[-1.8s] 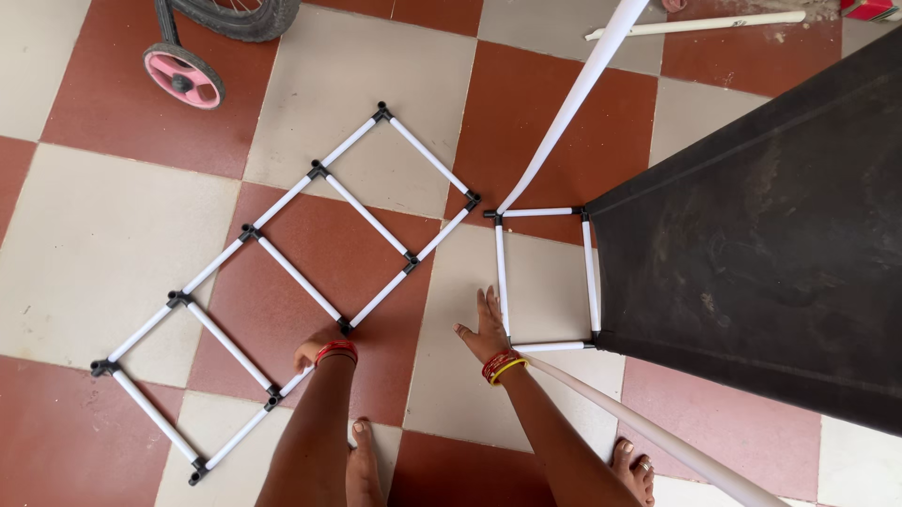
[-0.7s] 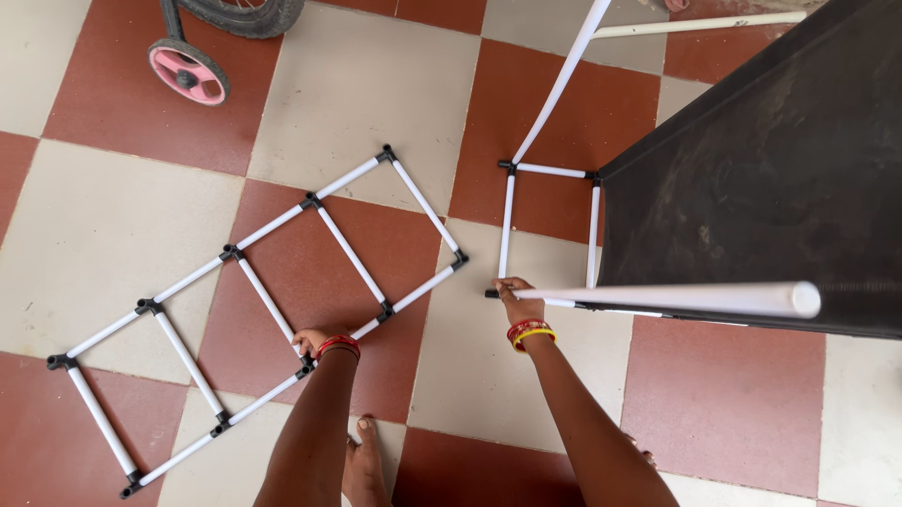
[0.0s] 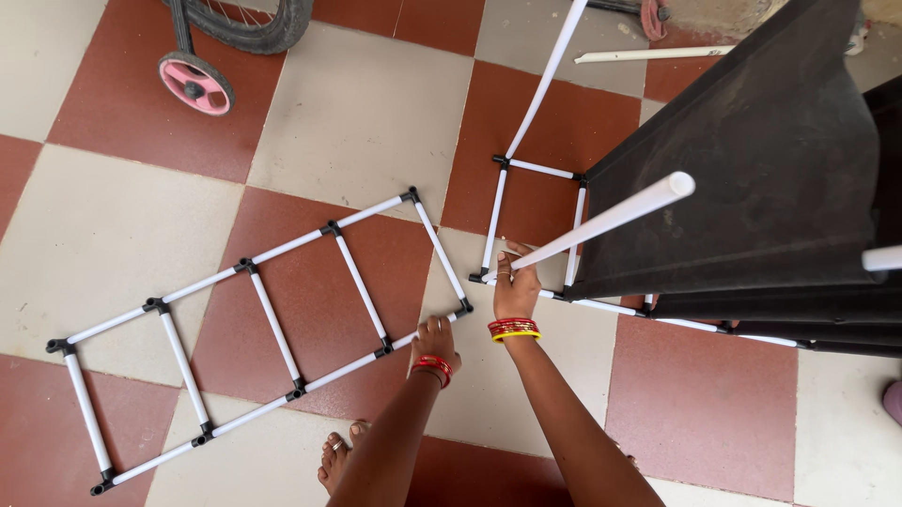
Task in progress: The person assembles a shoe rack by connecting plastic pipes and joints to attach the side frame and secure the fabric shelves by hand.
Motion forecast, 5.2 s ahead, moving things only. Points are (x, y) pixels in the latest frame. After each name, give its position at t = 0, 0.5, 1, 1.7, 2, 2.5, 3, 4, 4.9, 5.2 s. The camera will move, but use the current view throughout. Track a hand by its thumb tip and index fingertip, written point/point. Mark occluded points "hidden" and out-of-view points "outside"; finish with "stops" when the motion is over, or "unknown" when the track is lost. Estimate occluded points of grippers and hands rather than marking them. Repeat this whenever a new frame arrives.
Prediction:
white ladder-shaped pipe side frame: (273, 327) (288, 363) (307, 374) (316, 399) (316, 399) (316, 399) (316, 399) (326, 369) (333, 441) outside
pipe shoe rack with black fabric shelves: (740, 211) (734, 226) (725, 218) (703, 231) (704, 238) (704, 214) (639, 179) (591, 235) stops
left hand: (451, 355)/(440, 317) (457, 427)/(453, 385) (480, 433)/(479, 393) (438, 316)/(435, 303) (469, 272)/(462, 269) (538, 261)/(527, 252) (441, 227)/(429, 217) (428, 381)/(416, 362) (410, 440)/(399, 428) (413, 430)/(409, 423)
right hand: (502, 255)/(508, 245) (487, 234)/(493, 243) (488, 210)/(490, 221) (432, 258)/(449, 230) (499, 290)/(503, 276) (633, 288)/(653, 281) (536, 286)/(576, 248) (501, 404)/(510, 403) (572, 379)/(555, 397) (631, 395)/(588, 389)

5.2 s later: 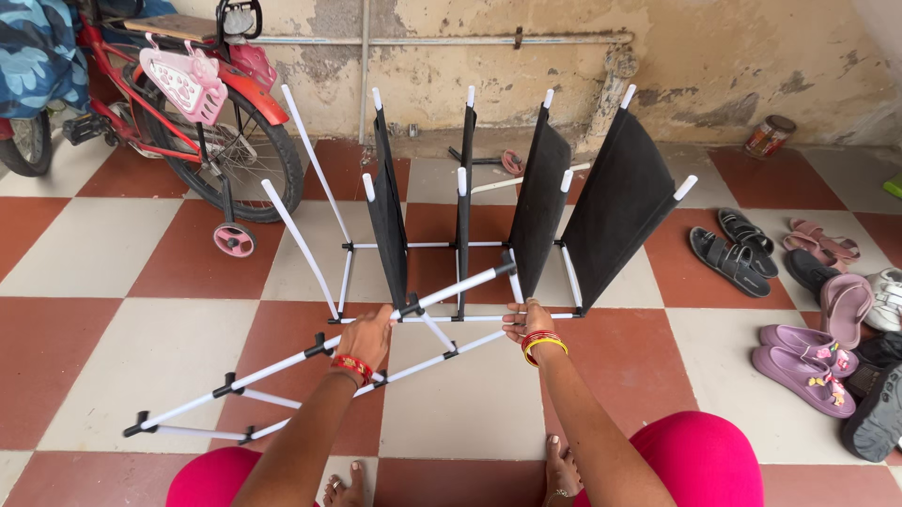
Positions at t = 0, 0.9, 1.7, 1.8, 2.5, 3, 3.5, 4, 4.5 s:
white ladder-shaped pipe side frame: (352, 366) (398, 252) (387, 151) (396, 127) (411, 72) (409, 72) (402, 100) (396, 137) (396, 141)
left hand: (389, 323)/(386, 322) (488, 210)/(484, 203) (464, 238)/(461, 229) (471, 247)/(463, 235) (469, 190)/(462, 193) (478, 189)/(473, 186) (480, 193)/(474, 193) (485, 191)/(471, 192) (478, 194)/(468, 197)
right hand: (532, 299)/(508, 308) (517, 260)/(515, 269) (514, 190)/(503, 198) (522, 178)/(510, 186) (535, 209)/(511, 219) (435, 213)/(443, 202) (435, 218)/(442, 214) (500, 242)/(490, 228) (665, 207)/(614, 209)

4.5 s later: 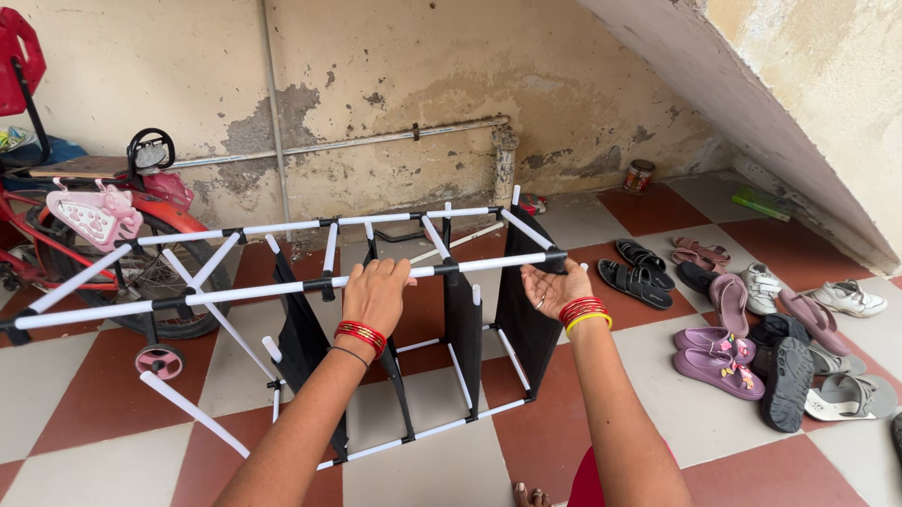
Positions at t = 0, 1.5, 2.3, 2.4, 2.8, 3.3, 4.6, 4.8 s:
white ladder-shaped pipe side frame: (331, 252) (353, 241) (358, 234) (359, 235) (359, 238) (358, 241) (357, 251) (358, 249)
left hand: (409, 276)/(401, 280) (363, 252)/(360, 270) (366, 244)/(359, 260) (366, 245)/(359, 260) (367, 247)/(360, 263) (366, 251)/(360, 267) (366, 263)/(362, 279) (367, 264)/(364, 280)
right hand: (563, 254)/(526, 264) (560, 220)/(547, 224) (568, 230)/(568, 220) (568, 229)/(568, 218) (566, 229)/(566, 218) (564, 228)/(563, 217) (567, 229)/(566, 248) (569, 231)/(558, 250)

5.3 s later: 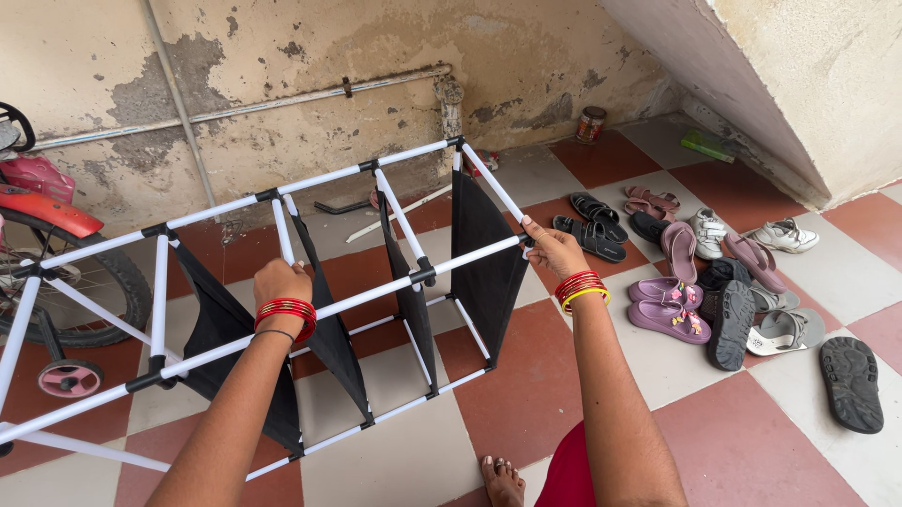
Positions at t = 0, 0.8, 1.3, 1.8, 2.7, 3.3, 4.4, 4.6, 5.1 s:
pipe shoe rack with black fabric shelves: (359, 315) (359, 315) (359, 315) (359, 315) (359, 315) (359, 315) (337, 291) stops
left hand: (300, 261)/(297, 277) (302, 263)/(302, 278) (303, 264)/(294, 273) (457, 244)/(457, 228) (490, 256)/(511, 229) (468, 220)/(476, 222) (455, 189)/(451, 161) stops
right hand: (528, 222)/(527, 241) (533, 218)/(524, 244) (531, 221)/(524, 246) (531, 221)/(525, 247) (532, 223)/(522, 247) (507, 206)/(503, 180) (493, 203)/(493, 183) stops

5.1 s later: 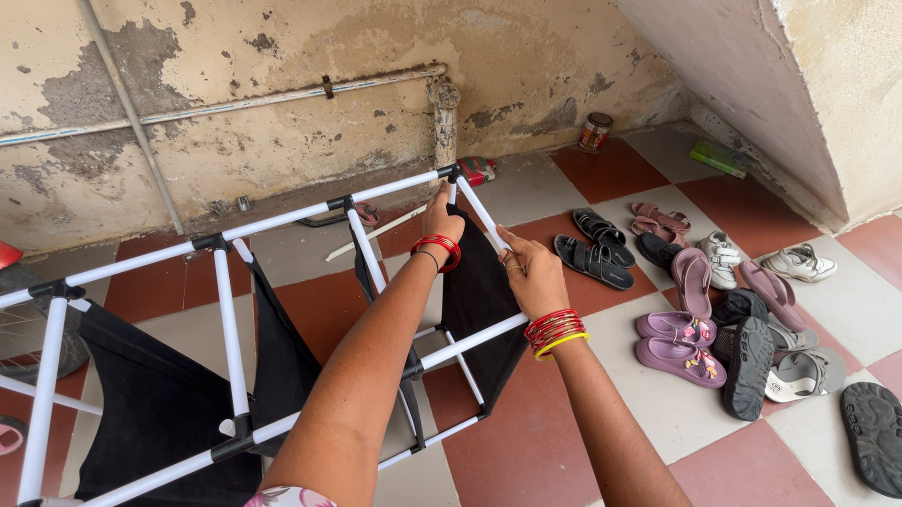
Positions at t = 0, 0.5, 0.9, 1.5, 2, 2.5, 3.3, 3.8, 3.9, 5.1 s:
white ladder-shaped pipe side frame: (230, 332) (227, 337) (223, 335) (221, 333) (220, 334) (210, 336) (216, 340) (214, 339) (213, 338) (215, 355)
left hand: (449, 221)/(444, 181) (451, 191)/(448, 187) (447, 188)/(442, 184) (443, 187)/(440, 181) (444, 187)/(442, 179) (442, 184)/(439, 180) (432, 173)/(436, 182) (439, 159)/(437, 175) (440, 160)/(438, 174) (445, 171)/(446, 192)

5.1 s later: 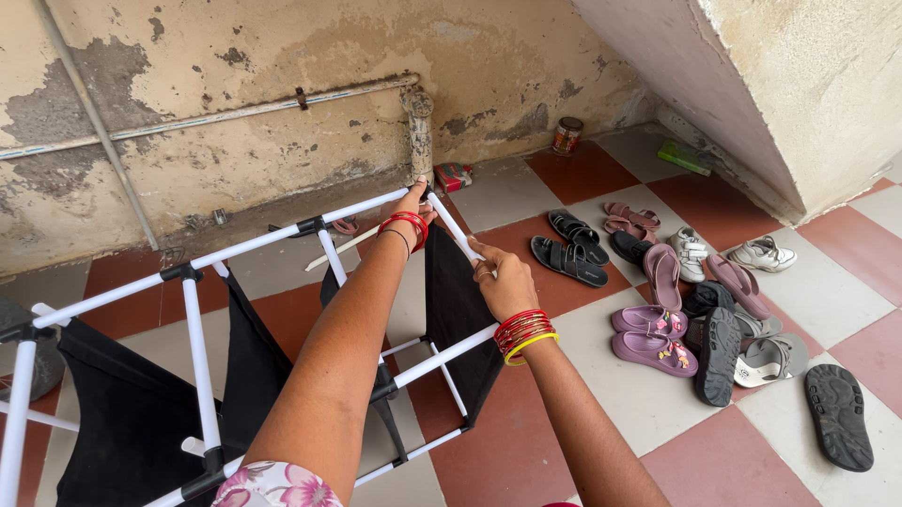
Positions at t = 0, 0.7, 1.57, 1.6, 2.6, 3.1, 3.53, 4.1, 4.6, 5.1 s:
white ladder-shaped pipe side frame: (200, 361) (205, 349) (201, 349) (201, 349) (190, 352) (208, 335) stops
pipe shoe rack with black fabric shelves: (271, 373) (274, 366) (274, 367) (274, 367) (278, 373) (285, 371) (285, 371) (286, 375) stops
left hand: (422, 178)/(424, 198) (428, 174)/(430, 193) (427, 175)/(427, 191) (427, 175)/(426, 190) (422, 179)/(423, 200) (489, 256)/(474, 276) (499, 292)/(486, 328) (496, 291)/(480, 331) (499, 290)/(485, 328) (443, 246)/(458, 246)
right hand: (476, 264)/(472, 238) (480, 259)/(476, 235) (478, 259)/(474, 235) (478, 259)/(473, 235) (475, 261)/(471, 238) (480, 254)/(473, 234) (534, 279)/(515, 278) (500, 323)/(506, 308) (534, 300)/(507, 308) (521, 299)/(504, 289)

